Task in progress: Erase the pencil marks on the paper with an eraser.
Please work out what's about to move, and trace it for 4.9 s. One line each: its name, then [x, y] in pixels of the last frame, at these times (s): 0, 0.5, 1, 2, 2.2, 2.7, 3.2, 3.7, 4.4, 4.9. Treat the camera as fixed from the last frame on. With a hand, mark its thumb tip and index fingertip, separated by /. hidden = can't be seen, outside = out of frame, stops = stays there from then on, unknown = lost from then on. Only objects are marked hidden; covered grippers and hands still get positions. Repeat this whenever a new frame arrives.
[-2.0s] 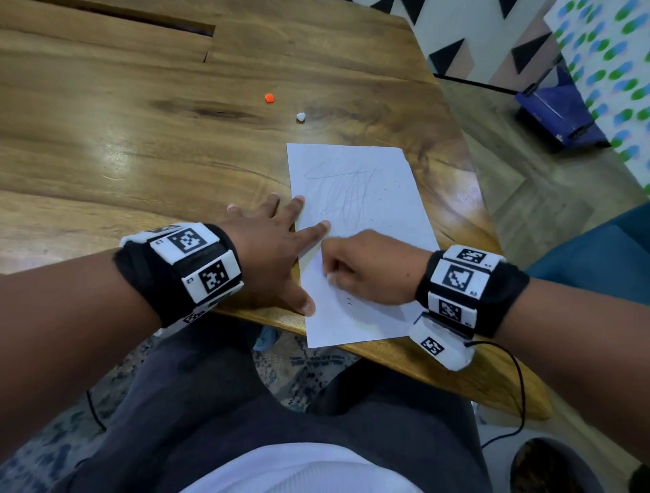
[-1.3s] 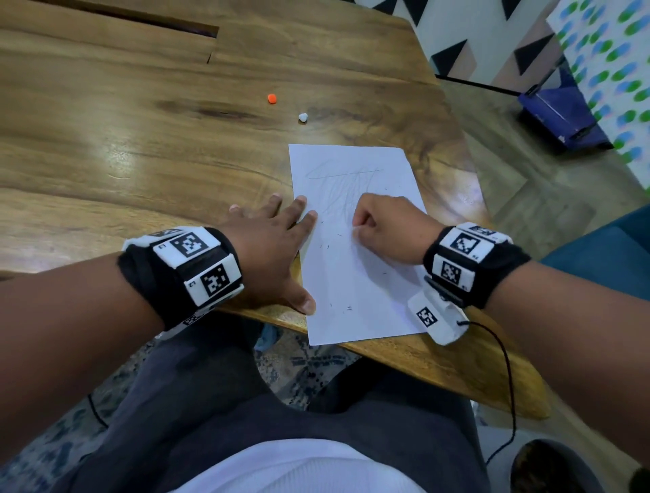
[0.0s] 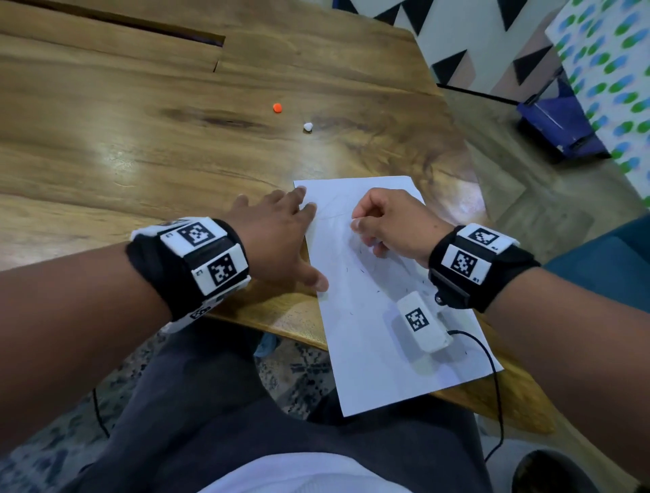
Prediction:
left hand: [328, 284]/[311, 206] [329, 297]/[314, 208] [328, 297]/[314, 209] [336, 299]/[314, 208] [334, 299]/[315, 208] [335, 301]/[325, 211] [335, 302]/[325, 212] [336, 303]/[328, 213] [336, 304]/[334, 213] [335, 304]/[339, 217]
right hand: [354, 223]/[359, 224] [331, 243]/[327, 247] [326, 225]/[324, 232] [336, 213]/[334, 217] [334, 247]/[332, 250] [339, 225]/[337, 231] [351, 216]/[349, 219] [355, 214]/[352, 219] [359, 224]/[356, 229] [365, 214]/[362, 218]

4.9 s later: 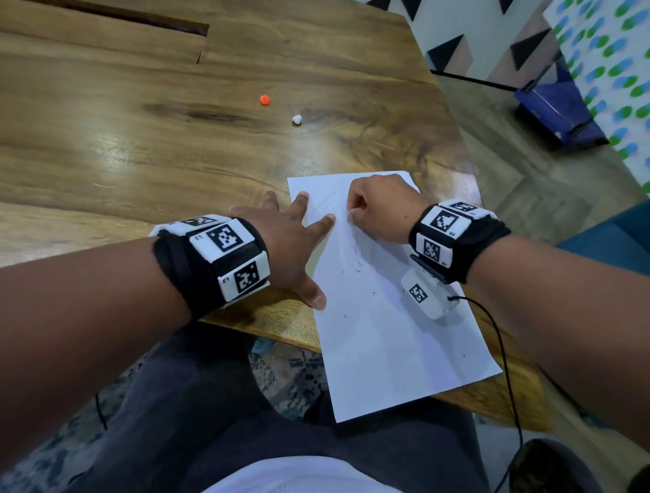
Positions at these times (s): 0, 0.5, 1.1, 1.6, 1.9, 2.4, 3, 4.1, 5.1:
small white eraser: hidden hidden hidden hidden [351, 253] [375, 212] hidden hidden hidden
left hand: [327, 304]/[330, 213] [325, 304]/[330, 210] [322, 307]/[333, 211] [328, 306]/[335, 212] [327, 308]/[333, 212] [327, 308]/[334, 212] [326, 309]/[345, 214] [326, 307]/[351, 214] [338, 310]/[351, 213]
right hand: [357, 210]/[354, 214] [356, 225]/[355, 229] [355, 243]/[356, 245] [353, 273]/[354, 272] [349, 255]/[351, 255] [375, 211]/[376, 209] [354, 262]/[355, 262] [359, 274]/[359, 273] [379, 269]/[379, 269]

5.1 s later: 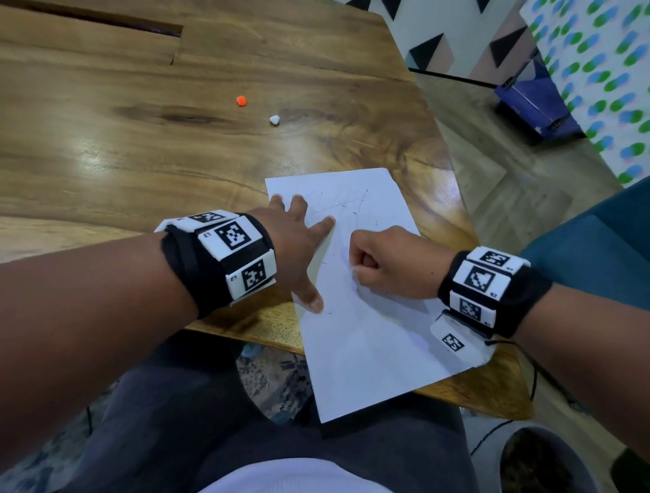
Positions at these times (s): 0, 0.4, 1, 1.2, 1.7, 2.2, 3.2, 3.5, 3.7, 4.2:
white sheet of paper: [355, 276] [353, 280] [350, 294] [349, 293] [358, 285] [349, 295] stops
left hand: [319, 309]/[330, 212] [347, 284]/[331, 215] [335, 303]/[334, 208] [334, 303]/[331, 208] [333, 311]/[332, 209] [333, 294]/[330, 202] stops
right hand: [358, 267]/[359, 267] [369, 234]/[369, 235] [367, 227]/[369, 229] [358, 267]/[358, 267] [357, 263]/[357, 263] [352, 259]/[353, 260] [346, 250]/[349, 251] [360, 208]/[361, 211] [367, 199]/[367, 203] [370, 206]/[371, 211]

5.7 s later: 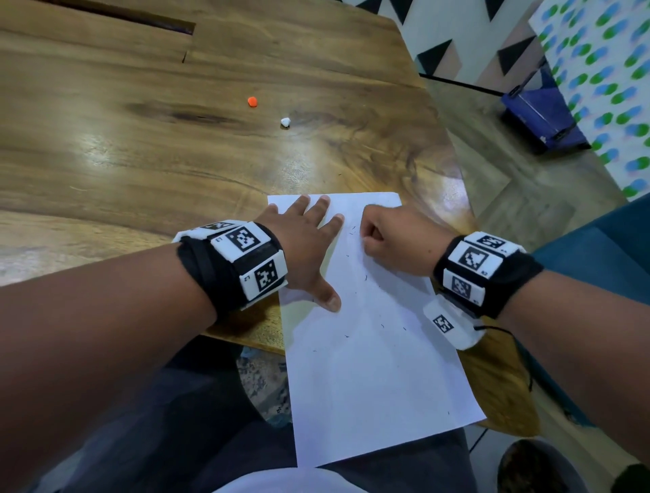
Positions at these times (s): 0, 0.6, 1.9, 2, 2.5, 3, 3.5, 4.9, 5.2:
white sheet of paper: [354, 308] [354, 308] [354, 308] [354, 308] [354, 308] [354, 308] [354, 308] [400, 298] [397, 297]
small white eraser: hidden hidden hidden hidden [366, 203] [406, 221] hidden hidden hidden
left hand: [337, 306]/[338, 211] [339, 305]/[337, 210] [339, 306]/[332, 209] [339, 306]/[332, 208] [339, 305]/[332, 208] [339, 305]/[333, 209] [339, 306]/[340, 213] [304, 287]/[328, 207] [301, 284]/[324, 210]
right hand: [369, 238]/[369, 240] [348, 221]/[351, 222] [358, 215]/[360, 215] [357, 230]/[359, 230] [368, 204]/[369, 208] [404, 223]/[404, 225] [365, 254]/[365, 257] [343, 229]/[342, 232] [322, 228]/[322, 231]

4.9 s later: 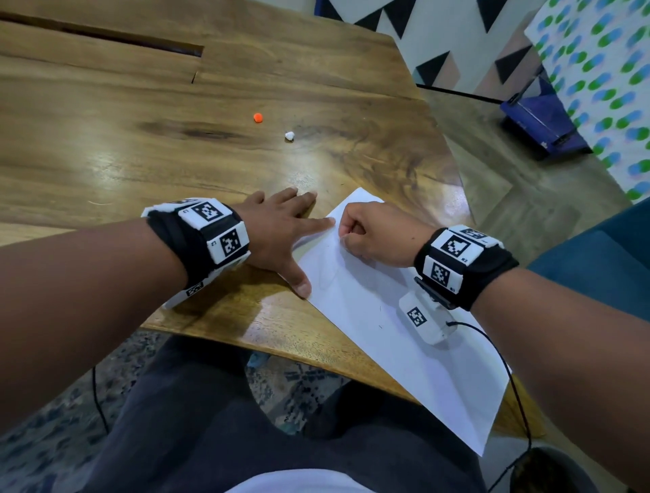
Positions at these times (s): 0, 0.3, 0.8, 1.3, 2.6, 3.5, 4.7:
right hand: [347, 237]/[345, 240] [326, 236]/[326, 239] [319, 239]/[322, 241] [322, 254]/[324, 251] [340, 242]/[342, 240] [330, 275]/[333, 273] [356, 232]/[360, 233]

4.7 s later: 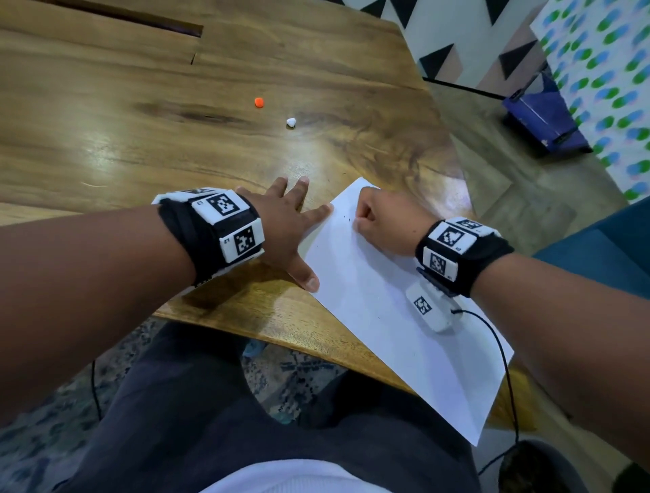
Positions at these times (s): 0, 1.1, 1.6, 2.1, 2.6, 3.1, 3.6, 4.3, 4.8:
white sheet of paper: [400, 293] [400, 293] [400, 293] [400, 293] [400, 293] [400, 293] [400, 293] [379, 298] [381, 297]
small white eraser: hidden hidden hidden hidden [344, 239] [336, 243] [350, 227] [345, 214] hidden
left hand: [317, 289]/[327, 202] [317, 290]/[327, 202] [318, 288]/[327, 201] [319, 288]/[328, 202] [317, 289]/[327, 202] [316, 290]/[328, 202] [314, 287]/[326, 205] [310, 251]/[333, 198] [312, 279]/[333, 204]
right hand: [357, 221]/[361, 223] [361, 228]/[363, 230] [337, 224]/[340, 225] [334, 261]/[338, 260] [345, 239]/[347, 243] [335, 245]/[337, 245] [349, 226]/[353, 228] [347, 211]/[352, 212] [329, 230]/[332, 231]

